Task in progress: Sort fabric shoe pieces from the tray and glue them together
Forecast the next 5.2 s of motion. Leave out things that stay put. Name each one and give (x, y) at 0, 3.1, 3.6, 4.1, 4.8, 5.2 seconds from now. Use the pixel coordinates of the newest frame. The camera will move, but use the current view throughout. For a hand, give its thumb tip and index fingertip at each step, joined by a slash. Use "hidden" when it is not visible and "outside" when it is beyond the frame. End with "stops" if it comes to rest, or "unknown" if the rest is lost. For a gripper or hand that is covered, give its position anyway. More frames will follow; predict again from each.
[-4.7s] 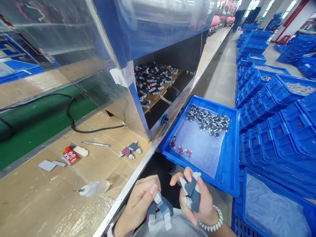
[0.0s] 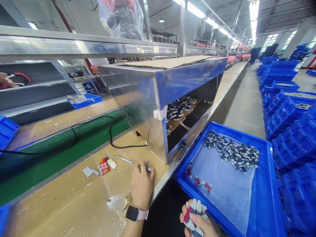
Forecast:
blue and white shoe piece: (148, 169) hidden (146, 161) stops
navy, maroon and white shoe piece: hidden (200, 172) (199, 180) (198, 169) (185, 192) (191, 205)
navy, maroon and white shoe piece: hidden (191, 163) (192, 167) (204, 184) (212, 205) (215, 216)
right hand: (191, 214)/(189, 206) (200, 145)/(200, 145) (188, 167)/(189, 164) (198, 183)/(197, 170) (218, 187)/(201, 201) (215, 188)/(202, 203)

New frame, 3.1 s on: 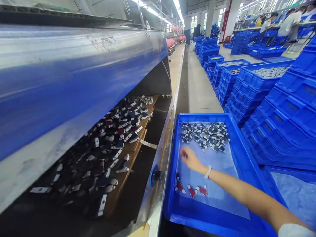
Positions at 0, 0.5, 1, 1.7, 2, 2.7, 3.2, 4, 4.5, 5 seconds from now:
navy, maroon and white shoe piece: (193, 192) (195, 196) (193, 224) hidden hidden hidden outside hidden hidden hidden
navy, maroon and white shoe piece: (179, 185) (182, 184) outside hidden hidden hidden outside outside outside outside
navy, maroon and white shoe piece: (202, 190) (202, 190) (202, 190) (202, 190) (202, 190) (202, 190) (202, 190) (202, 192) outside outside
right hand: (179, 154)/(180, 154) (178, 183)/(177, 177) (200, 235)/(191, 211) outside outside outside outside (201, 189)/(203, 188) outside outside

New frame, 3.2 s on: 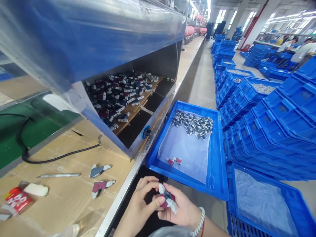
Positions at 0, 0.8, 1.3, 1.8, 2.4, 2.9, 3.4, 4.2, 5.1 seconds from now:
navy, maroon and white shoe piece: (171, 203) (190, 184) (203, 171) (207, 176) (207, 180) (209, 198) (212, 198) (135, 193) (114, 181)
navy, maroon and white shoe piece: (178, 161) (176, 161) (185, 162) (187, 164) (187, 166) (186, 182) (188, 181) (145, 195) (130, 194)
navy, maroon and white shoe piece: (170, 161) hidden hidden hidden (169, 170) (174, 183) (175, 183) hidden hidden
left hand: (163, 197)/(163, 189) (171, 164)/(169, 162) (173, 164)/(171, 162) (174, 161)/(172, 159) (174, 178)/(171, 166) (180, 197)/(174, 179) (180, 199)/(175, 180) unknown
right hand: (163, 184)/(156, 194) (176, 159)/(177, 160) (188, 169)/(191, 164) (190, 170)/(192, 165) (190, 172)/(192, 170) (190, 187)/(193, 184) (191, 189)/(193, 186) (135, 199)/(136, 194) (121, 183)/(127, 179)

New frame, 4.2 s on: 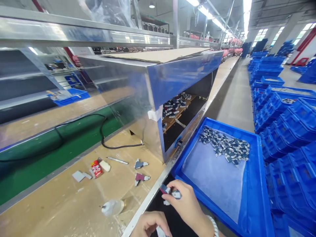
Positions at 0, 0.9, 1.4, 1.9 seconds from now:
navy, maroon and white shoe piece: (167, 190) (151, 174) stops
navy, maroon and white shoe piece: (176, 196) (166, 188) (167, 198) (168, 201)
right hand: (166, 196)/(167, 192) (159, 177)/(161, 176) (168, 180)/(164, 186) (170, 182)/(167, 189)

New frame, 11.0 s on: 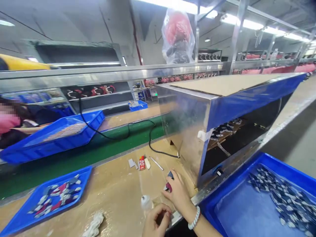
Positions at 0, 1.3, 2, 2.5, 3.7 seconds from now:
blue and white shoe piece: (170, 175) outside hidden hidden outside
maroon and white shoe piece: (168, 188) outside hidden hidden outside
right hand: (164, 193)/(164, 178) outside unknown

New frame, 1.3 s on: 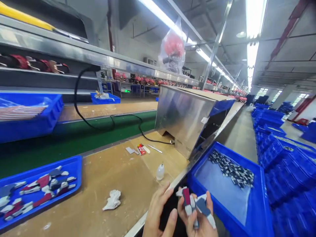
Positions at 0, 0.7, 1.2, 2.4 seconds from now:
blue and white shoe piece: (203, 207) outside outside outside
maroon and white shoe piece: (187, 197) outside hidden outside
right hand: (205, 192)/(186, 199) outside outside outside

